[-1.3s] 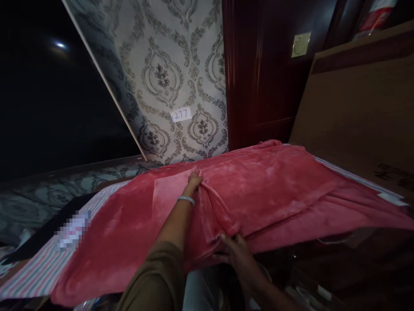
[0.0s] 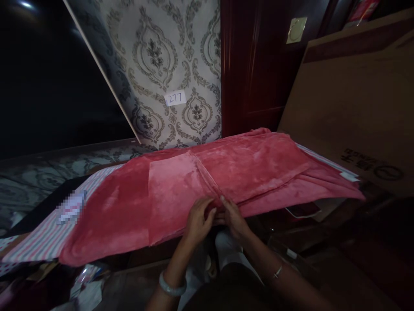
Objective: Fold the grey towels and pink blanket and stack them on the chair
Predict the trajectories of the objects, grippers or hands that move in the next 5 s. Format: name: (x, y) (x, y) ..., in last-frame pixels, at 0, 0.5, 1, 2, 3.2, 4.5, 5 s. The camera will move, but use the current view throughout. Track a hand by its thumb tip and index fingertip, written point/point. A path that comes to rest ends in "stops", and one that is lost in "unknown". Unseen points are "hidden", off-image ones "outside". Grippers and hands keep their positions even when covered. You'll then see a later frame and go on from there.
pink fleece blanket: (230, 180) (227, 180) (231, 178) (219, 183) (187, 184) (191, 178) (193, 179)
left hand: (214, 209)/(216, 201) (156, 212)/(150, 208) (161, 215)/(149, 209) (165, 236)/(155, 226) (135, 210)/(135, 200) (159, 200)/(161, 195) unknown
right hand: (219, 196)/(218, 197) (214, 208)/(219, 195) (225, 199)/(227, 186) (154, 186)/(142, 190) (177, 193)/(171, 190) (219, 182)/(215, 178) (267, 175)/(271, 171)

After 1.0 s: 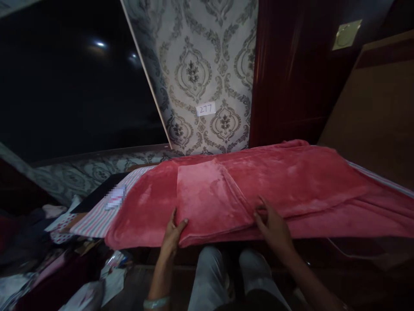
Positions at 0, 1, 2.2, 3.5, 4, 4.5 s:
pink fleece blanket: (262, 190) (248, 193) (213, 190) (217, 184) (219, 185) (219, 187)
left hand: (188, 215)/(176, 208) (190, 237)/(181, 225) (166, 207)/(166, 197) (186, 201)/(188, 197) unknown
right hand: (255, 212)/(257, 198) (182, 187)/(172, 189) (203, 197)/(198, 193) (247, 192)/(242, 188) (308, 192)/(312, 188) (301, 170)/(297, 171)

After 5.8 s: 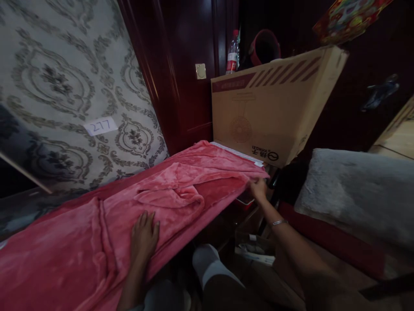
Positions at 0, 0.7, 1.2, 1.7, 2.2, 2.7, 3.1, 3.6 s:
pink fleece blanket: (146, 216) (147, 212) (148, 212) (147, 209) (148, 208) (151, 207) stops
right hand: (249, 179)/(248, 177) (231, 170)/(230, 168) (198, 185)/(194, 184) (192, 170)/(191, 170) (210, 138)/(208, 135) (217, 158)/(218, 163) (216, 153)/(216, 153) (228, 159)/(232, 163)

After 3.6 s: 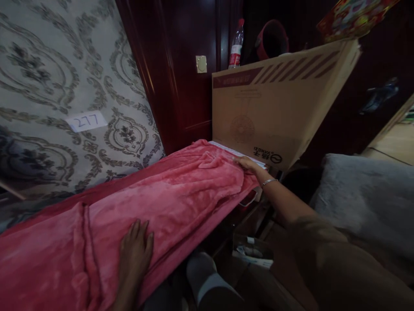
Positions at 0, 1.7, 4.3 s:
left hand: (147, 233)/(146, 223) (148, 230)/(146, 221) (178, 242)/(187, 235)
right hand: (229, 162)/(234, 165) (240, 170)/(244, 173) (238, 161)/(238, 164)

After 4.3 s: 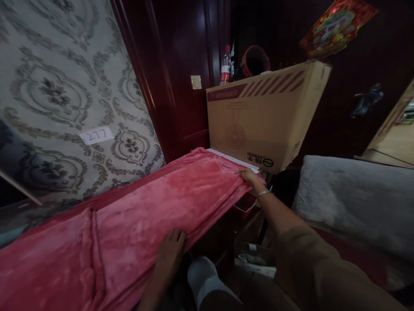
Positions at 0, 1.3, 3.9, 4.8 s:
pink fleece blanket: (152, 220) (169, 203) (168, 222) (161, 212)
left hand: (176, 242)/(185, 237) (226, 198)/(229, 189) unknown
right hand: (232, 166)/(233, 169) (206, 159)/(209, 162) (204, 162)/(205, 164) (212, 166)/(213, 162)

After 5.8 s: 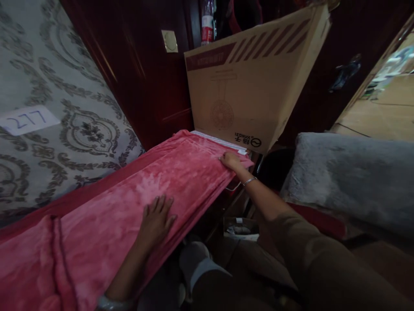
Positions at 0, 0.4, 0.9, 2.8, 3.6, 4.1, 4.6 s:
pink fleece blanket: (136, 212) (134, 212) (133, 220) (135, 231) (120, 249) (127, 241) (143, 229)
left hand: (170, 213)/(170, 199) (171, 216)/(172, 202) (173, 229)/(172, 213) outside unknown
right hand: (219, 158)/(223, 158) (222, 160)/(225, 159) (219, 164)/(220, 157) (171, 205)/(168, 193) outside/(36, 305) outside/(38, 278) outside

